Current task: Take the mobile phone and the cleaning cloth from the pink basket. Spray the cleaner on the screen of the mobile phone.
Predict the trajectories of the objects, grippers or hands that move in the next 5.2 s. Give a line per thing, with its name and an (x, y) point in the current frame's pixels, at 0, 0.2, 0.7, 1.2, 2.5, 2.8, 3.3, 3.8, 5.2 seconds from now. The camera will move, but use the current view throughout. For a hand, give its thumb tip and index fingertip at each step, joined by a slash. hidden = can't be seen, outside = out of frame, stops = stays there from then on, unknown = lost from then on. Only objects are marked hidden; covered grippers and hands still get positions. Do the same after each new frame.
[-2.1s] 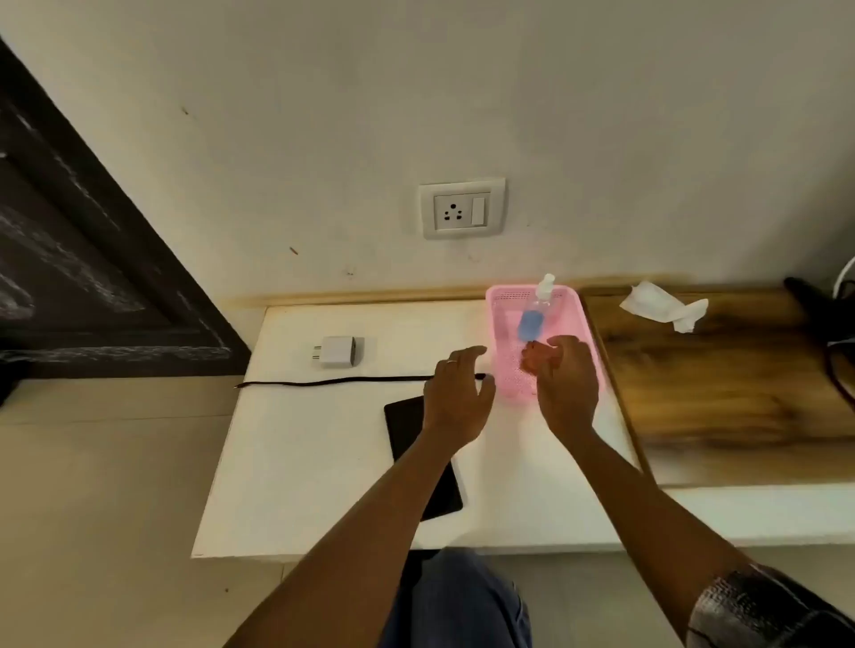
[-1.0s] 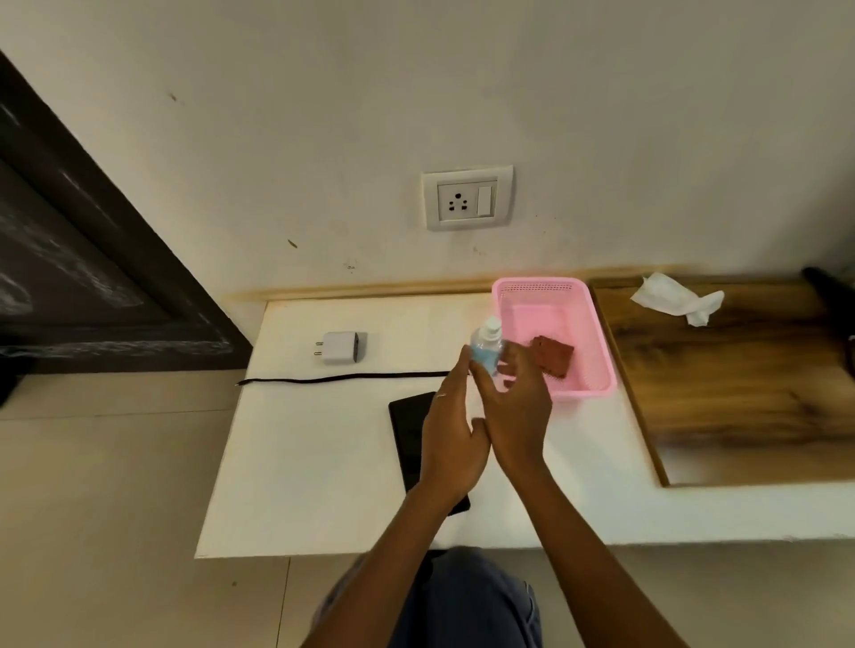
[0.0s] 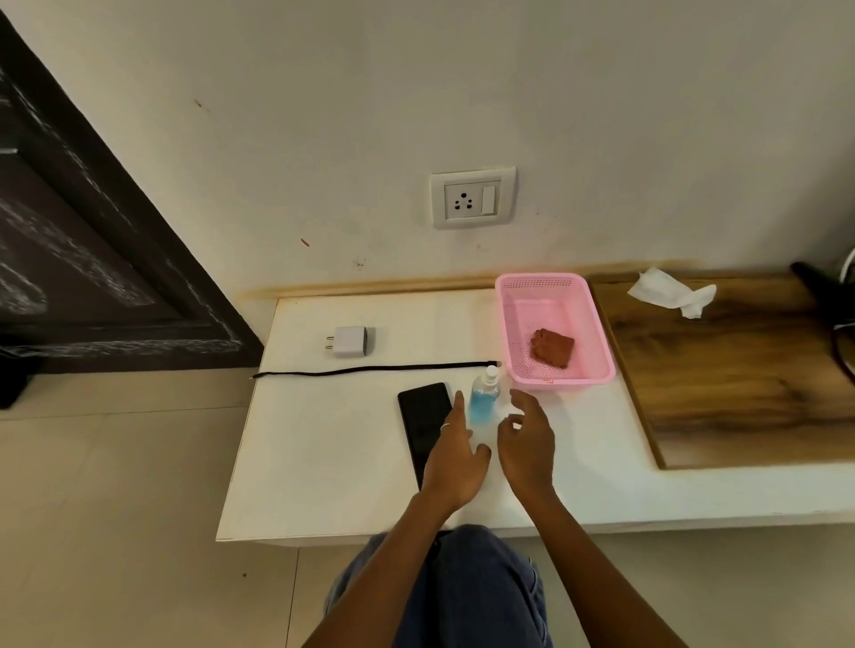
small spray bottle of blue cleaner: (484, 397) (484, 397) (484, 397) (484, 397) (484, 397) (484, 397) (484, 397) (481, 413) outside
orange-brown cleaning cloth: (552, 347) (552, 347) (540, 345) (540, 339) (520, 449) stops
black mobile phone: (427, 433) (427, 433) (427, 433) (427, 433) (426, 441) (419, 438) (419, 435) (366, 503) outside
left hand: (492, 436)/(463, 389) (473, 428)/(453, 384) (416, 446)/(397, 422) (408, 452)/(400, 438) (403, 433)/(406, 430) (389, 427)/(407, 425) (391, 423)/(420, 421) (341, 461)/(389, 452) (261, 576)/(383, 539)
right hand: (501, 412)/(511, 392) (540, 378)/(542, 366) (538, 349)/(541, 355) (534, 334)/(547, 354) (455, 456)/(455, 435) (448, 462)/(450, 440) (459, 400)/(506, 369) (459, 429)/(481, 390) outside

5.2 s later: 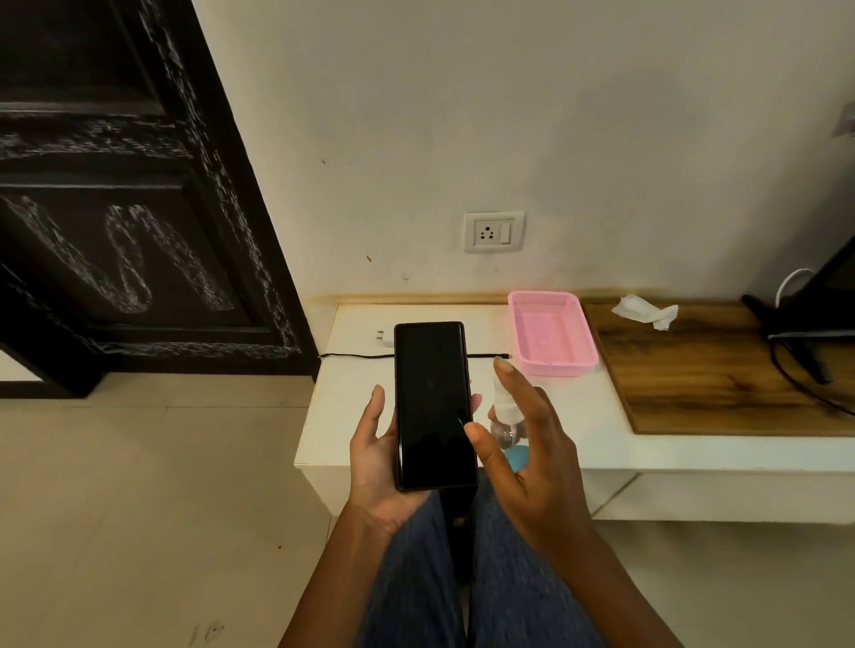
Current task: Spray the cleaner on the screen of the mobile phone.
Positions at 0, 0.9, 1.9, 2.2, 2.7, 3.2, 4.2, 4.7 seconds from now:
small spray bottle of blue cleaner: (509, 433) (487, 382) (502, 463) (522, 443) (487, 374) (473, 379) stops
black mobile phone: (434, 405) (442, 414) (428, 405) (426, 406) (422, 399) (414, 404) (427, 414) (429, 418)
left hand: (389, 387)/(448, 389) (386, 393)/(450, 393) (372, 385)/(439, 384) (373, 385)/(439, 385) (374, 378)/(436, 380) (372, 383)/(429, 383) (388, 392)/(441, 396) (394, 395)/(441, 400)
right hand: (465, 422)/(495, 355) (460, 376)/(463, 328) (473, 453)/(472, 398) (486, 419)/(510, 360) (475, 363)/(501, 323) (460, 378)/(478, 360) (520, 409)/(532, 390) (519, 412)/(534, 399)

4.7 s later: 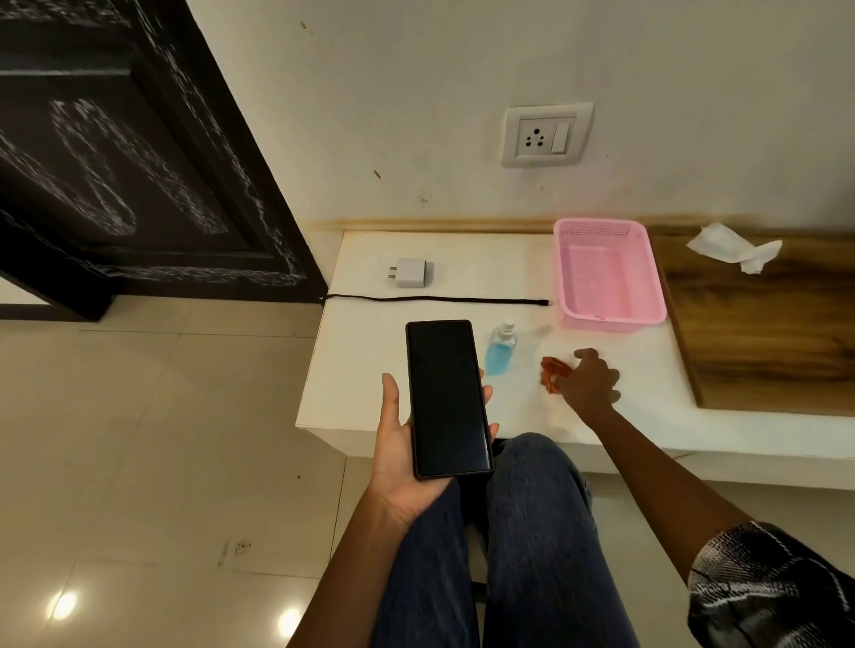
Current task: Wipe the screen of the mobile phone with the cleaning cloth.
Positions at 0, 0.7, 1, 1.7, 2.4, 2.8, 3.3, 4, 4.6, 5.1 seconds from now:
orange-brown cleaning cloth: (554, 374) (563, 404) (572, 438) (547, 436) (537, 451) (516, 463) (529, 463) (560, 431) (536, 461) (535, 468)
black mobile phone: (448, 398) (457, 428) (464, 454) (500, 472) (491, 470) (488, 471) (486, 475) (511, 483) (518, 494) (518, 495)
left hand: (402, 376)/(463, 376) (401, 401)/(478, 402) (407, 422)/(487, 421) (444, 438)/(528, 449) (421, 427)/(516, 434) (413, 426)/(514, 436) (409, 430)/(510, 434) (444, 437)/(543, 440) (449, 444)/(547, 454) (449, 445)/(548, 453)
right hand: (556, 374)/(576, 358) (557, 394)/(577, 367) (566, 406)/(583, 385) (548, 416)/(544, 379) (537, 457)/(530, 403) (531, 458)/(512, 416) (529, 471)/(522, 422) (551, 426)/(546, 383) (536, 446)/(524, 407) (536, 460)/(525, 418)

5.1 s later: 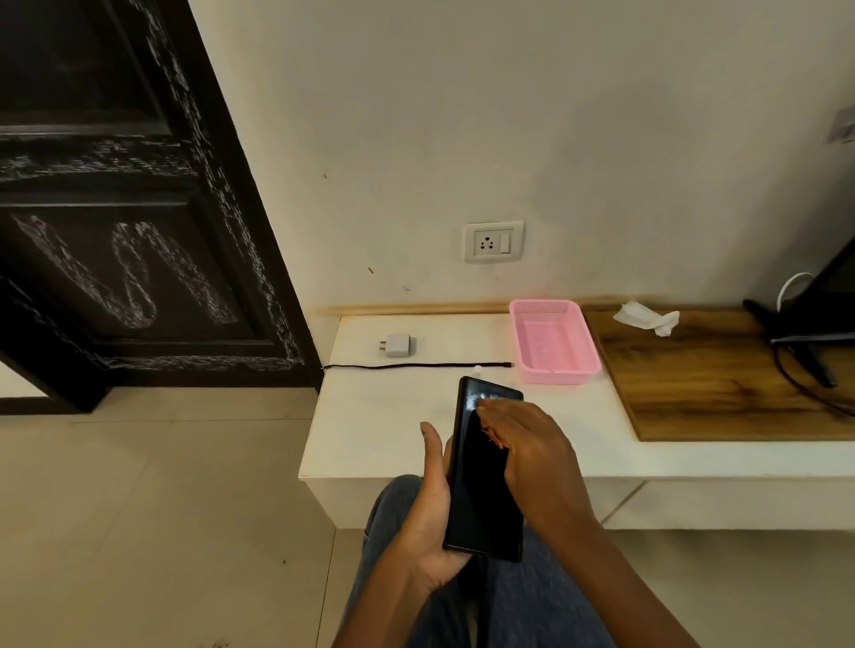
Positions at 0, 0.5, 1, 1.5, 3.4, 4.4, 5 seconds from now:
orange-brown cleaning cloth: (490, 430) (494, 437) (504, 434) (502, 423) (490, 441) (461, 438) (464, 437)
black mobile phone: (485, 466) (486, 472) (496, 479) (493, 476) (484, 468) (462, 459) (465, 455)
left hand: (434, 427)/(505, 441) (440, 427)/(501, 436) (453, 430)/(511, 440) (450, 428)/(507, 434) (426, 421)/(498, 431) (399, 417)/(481, 434) (402, 415)/(485, 432)
right hand: (498, 452)/(486, 415) (495, 456)/(486, 422) (500, 461)/(495, 419) (504, 448)/(494, 410) (490, 463)/(477, 426) (477, 460)/(462, 436) (478, 457)/(460, 429)

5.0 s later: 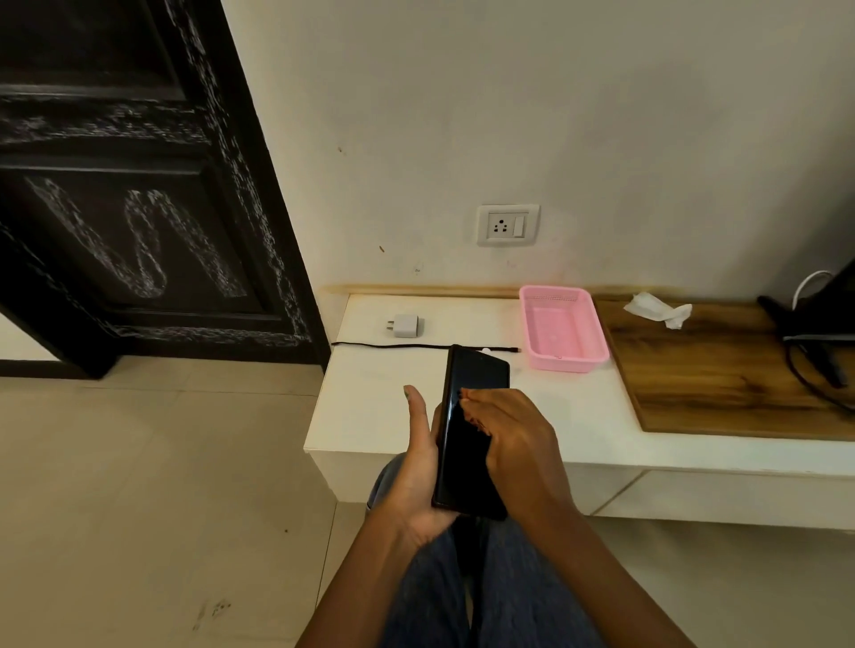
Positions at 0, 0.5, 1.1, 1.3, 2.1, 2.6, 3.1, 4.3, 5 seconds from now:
orange-brown cleaning cloth: (472, 415) (466, 426) (463, 432) (451, 441) (479, 434) (479, 438) (479, 437) (481, 426) (459, 448)
black mobile phone: (472, 433) (469, 430) (473, 423) (472, 428) (474, 419) (467, 416) stops
left hand: (412, 390)/(492, 412) (409, 389)/(490, 414) (415, 384)/(497, 413) (411, 389)/(501, 425) (407, 383)/(496, 405) (395, 381)/(486, 400) (391, 382)/(482, 398) (404, 376)/(489, 395) (399, 378)/(488, 402)
right hand: (484, 436)/(469, 407) (474, 445)/(462, 414) (442, 464)/(432, 439) (471, 476)/(457, 448) (488, 450)/(474, 420) (495, 461)/(479, 433) (496, 460)/(478, 438) (496, 442)/(479, 418) (478, 473)/(459, 453)

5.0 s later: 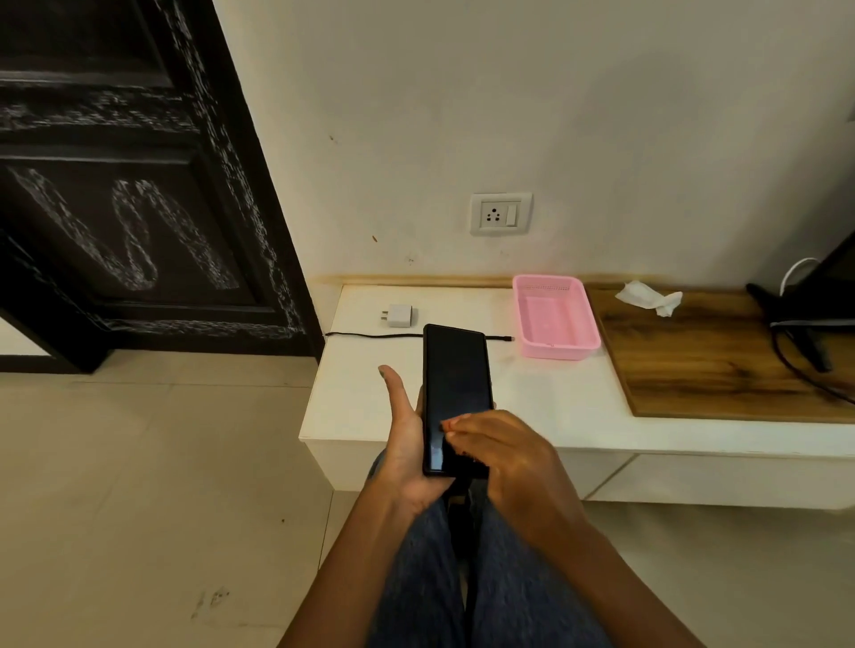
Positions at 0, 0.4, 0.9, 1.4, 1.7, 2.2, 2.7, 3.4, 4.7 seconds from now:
orange-brown cleaning cloth: (452, 430) (442, 447) (448, 453) (455, 450) (423, 460) (435, 453) (454, 452) (456, 480) (483, 451)
black mobile phone: (458, 399) (459, 402) (453, 400) (457, 398) (449, 396) (448, 397) (441, 394) (450, 396) (455, 399)
left hand: (392, 363)/(480, 385) (390, 366)/(479, 390) (377, 366)/(463, 379) (380, 365)/(464, 378) (372, 368)/(463, 383) (373, 370)/(464, 382) (369, 368)/(461, 377) (377, 368)/(469, 378) (387, 370)/(474, 383)
right hand: (470, 454)/(452, 434) (465, 476)/(444, 454) (471, 467)/(450, 453) (474, 471)/(454, 452) (441, 479)/(421, 469) (459, 477)/(435, 461) (475, 480)/(453, 455) (459, 484)/(445, 450) (498, 439)/(485, 424)

